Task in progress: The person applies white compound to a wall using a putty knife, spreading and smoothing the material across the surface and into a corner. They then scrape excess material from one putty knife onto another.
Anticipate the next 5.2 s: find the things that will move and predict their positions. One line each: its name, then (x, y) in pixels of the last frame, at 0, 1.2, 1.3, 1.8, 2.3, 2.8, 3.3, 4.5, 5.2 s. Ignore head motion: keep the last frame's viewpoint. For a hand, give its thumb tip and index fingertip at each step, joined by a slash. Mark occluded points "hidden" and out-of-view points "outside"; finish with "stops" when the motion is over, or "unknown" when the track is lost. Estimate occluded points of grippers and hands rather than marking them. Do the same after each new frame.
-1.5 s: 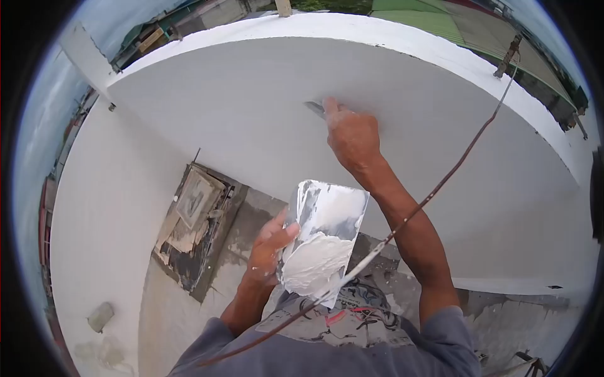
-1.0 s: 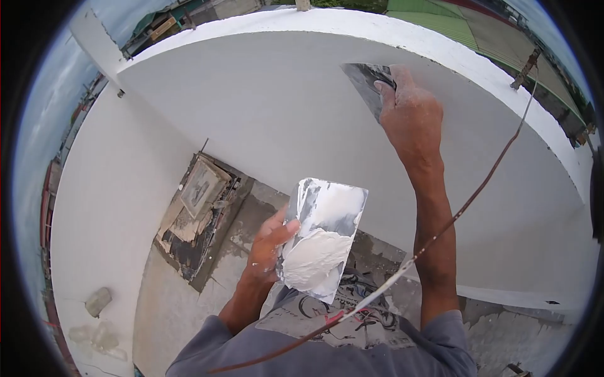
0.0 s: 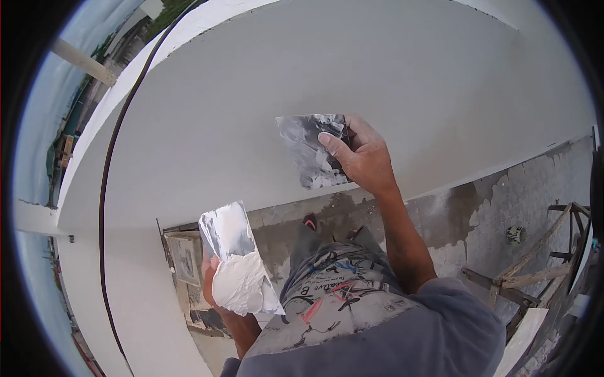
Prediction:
metal putty knife with black grip: (311, 149) (339, 94) (320, 99) (328, 96) (329, 91) (312, 96) (360, 125) (378, 87) (354, 78)
wide putty knife loaded with white compound: (238, 259) (232, 174) (230, 172) (227, 196) (226, 217) (214, 185) (235, 171) (254, 210) (230, 209)
left hand: (216, 260)/(216, 230) (214, 159)/(234, 144) (211, 160)/(231, 144) (215, 182)/(237, 162) (212, 206)/(236, 181) (205, 167)/(225, 152) (222, 152)/(242, 146) (240, 200)/(252, 189) (213, 201)/(230, 188)
right hand: (326, 136)/(330, 126) (331, 104)/(355, 94) (313, 109)/(334, 98) (318, 110)/(346, 101) (320, 106)/(353, 94) (299, 112)/(331, 100) (363, 137)/(371, 128) (382, 89)/(385, 80) (354, 82)/(358, 73)

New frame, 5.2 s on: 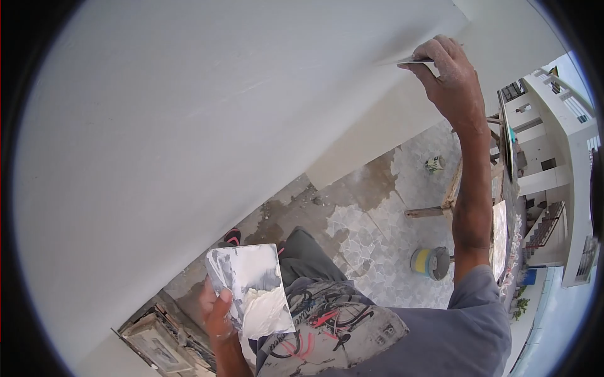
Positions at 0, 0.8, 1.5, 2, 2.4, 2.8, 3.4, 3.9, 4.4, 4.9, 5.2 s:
metal putty knife with black grip: (412, 61) (413, 63) (412, 62) (387, 73) (403, 97) (364, 119) (369, 126) (374, 117) (374, 107) (382, 120) (386, 135)
wide putty knife loaded with white compound: (253, 288) (262, 284) (267, 281) (266, 279) (271, 280) (263, 276) (256, 281) (250, 276) (274, 305) (255, 296) (253, 295)
left hand: (225, 295)/(223, 260) (234, 287)/(234, 247) (239, 283)/(238, 243) (238, 279)/(236, 238) (242, 282)/(241, 238) (237, 273)/(242, 232) (234, 266)/(242, 231) (227, 260)/(237, 221) (246, 302)/(249, 257) (228, 283)/(234, 239) (226, 283)/(231, 238)
right hand: (409, 65)/(420, 57) (410, 66)/(420, 59) (404, 65)/(414, 61) (387, 72)/(393, 65) (410, 109)/(414, 100) (363, 138)/(372, 121) (361, 138)/(376, 120) (364, 133)/(384, 116) (361, 127)/(384, 105) (369, 134)/(393, 115) (375, 149)/(399, 127)

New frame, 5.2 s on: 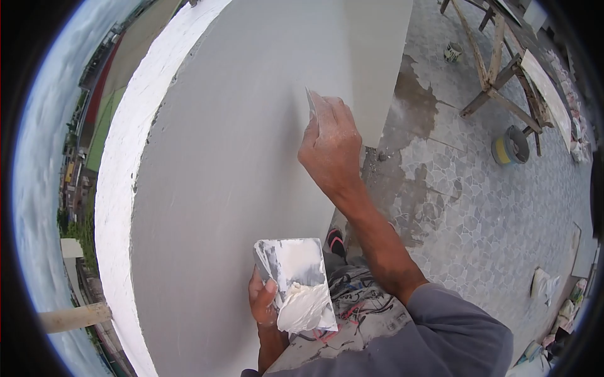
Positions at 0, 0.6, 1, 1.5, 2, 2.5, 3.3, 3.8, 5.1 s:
metal putty knife with black grip: (311, 104) (323, 82) (299, 104) (315, 98) (294, 118) (317, 87) (340, 81) (349, 75) (327, 60)
wide putty knife loaded with white compound: (297, 284) (298, 282) (294, 272) (294, 266) (293, 269) (294, 275) (300, 283) (301, 280) (302, 278)
left hand: (267, 284)/(267, 251) (267, 281)/(266, 249) (264, 271)/(264, 237) (264, 267)/(264, 233) (263, 272)/(264, 235) (263, 277)/(262, 245) (270, 283)/(265, 257) (275, 284)/(272, 255) (274, 284)/(272, 253)
right hand: (315, 120)/(313, 89) (326, 101)/(324, 73) (311, 121)/(298, 94) (320, 103)/(315, 83) (308, 143)/(298, 105) (320, 109)/(321, 83) (342, 88)/(343, 77) (350, 79)/(352, 73) (330, 66)/(331, 56)

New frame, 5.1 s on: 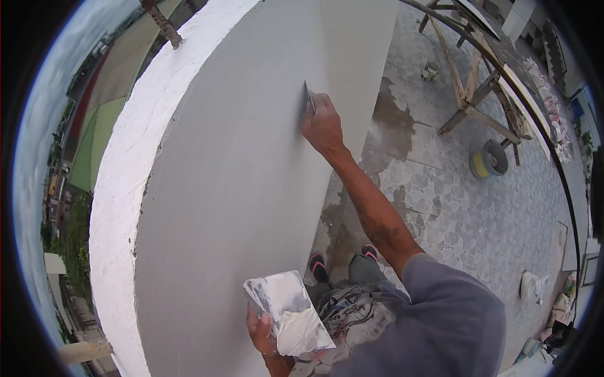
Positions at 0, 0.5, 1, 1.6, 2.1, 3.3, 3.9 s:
metal putty knife with black grip: (308, 98) (302, 102) (302, 58) (293, 81) (297, 71) (313, 100) (317, 122)
right hand: (311, 104)/(312, 93) (306, 113)/(306, 96) (307, 67)/(306, 52) (300, 87)/(297, 69) (301, 80)/(297, 64) (313, 107)/(316, 98) (320, 126)/(319, 116)

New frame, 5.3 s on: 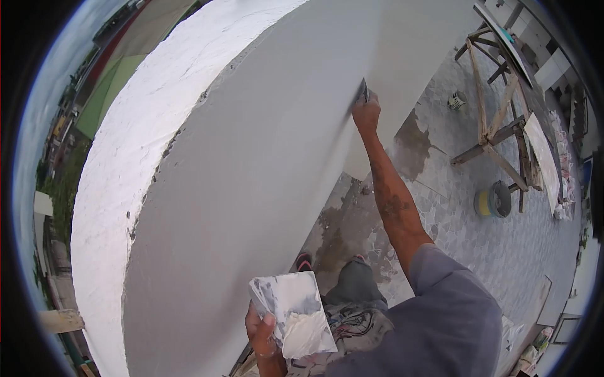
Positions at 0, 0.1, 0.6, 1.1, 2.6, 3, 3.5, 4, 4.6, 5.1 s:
metal putty knife with black grip: (363, 91) (365, 90) (368, 88) (365, 93) (328, 171) (320, 198) (341, 150) (352, 167) (348, 151) (356, 133)
wide putty knife loaded with white compound: (293, 313) (295, 316) (297, 317) (300, 312) (298, 309) (297, 312) (294, 312) (338, 273) (343, 253) (331, 240)
left hand: (268, 317)/(265, 285) (270, 319)/(267, 287) (271, 323)/(265, 290) (273, 315)/(266, 284) (271, 319)/(263, 285) (268, 320)/(266, 286) (266, 316)/(265, 281) (321, 279)/(315, 259) (337, 249)/(325, 243) (322, 230)/(310, 222)
right hand: (362, 94)/(366, 88) (364, 92)/(366, 88) (365, 94)/(367, 88) (364, 97)/(364, 93) (336, 158)/(335, 161) (323, 188)/(324, 187) (346, 136)/(349, 145) (350, 173)/(352, 170) (347, 160)/(354, 144) (351, 146)/(361, 130)

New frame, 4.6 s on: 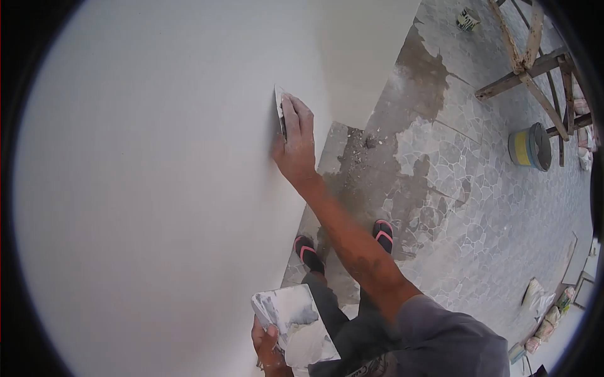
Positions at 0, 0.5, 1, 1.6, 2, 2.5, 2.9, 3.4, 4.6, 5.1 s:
metal putty knife with black grip: (280, 111) (299, 67) (292, 84) (314, 87) (312, 72) (305, 86) (304, 76) (309, 66) (275, 42) (300, 136)
wide putty knife loaded with white compound: (294, 324) (254, 324) (264, 300) (241, 315) (235, 325) (245, 321) (252, 314) (248, 318) (247, 322) (274, 295)
left hand: (273, 330)/(266, 301) (224, 321)/(218, 287) (236, 285)/(238, 272) (202, 297)/(213, 305) (199, 307)/(213, 311) (199, 308)/(222, 325) (220, 305)/(233, 303) (230, 313)/(230, 297) (208, 293)/(220, 301) (248, 276)/(255, 252)
right hand: (286, 128)/(286, 94) (297, 96)/(306, 60) (292, 116)/(302, 76) (310, 107)/(318, 85) (307, 97)/(318, 66) (304, 112)/(313, 77) (309, 100)/(315, 63) (310, 92)/(317, 57) (276, 75)/(285, 64) (299, 159)/(306, 134)

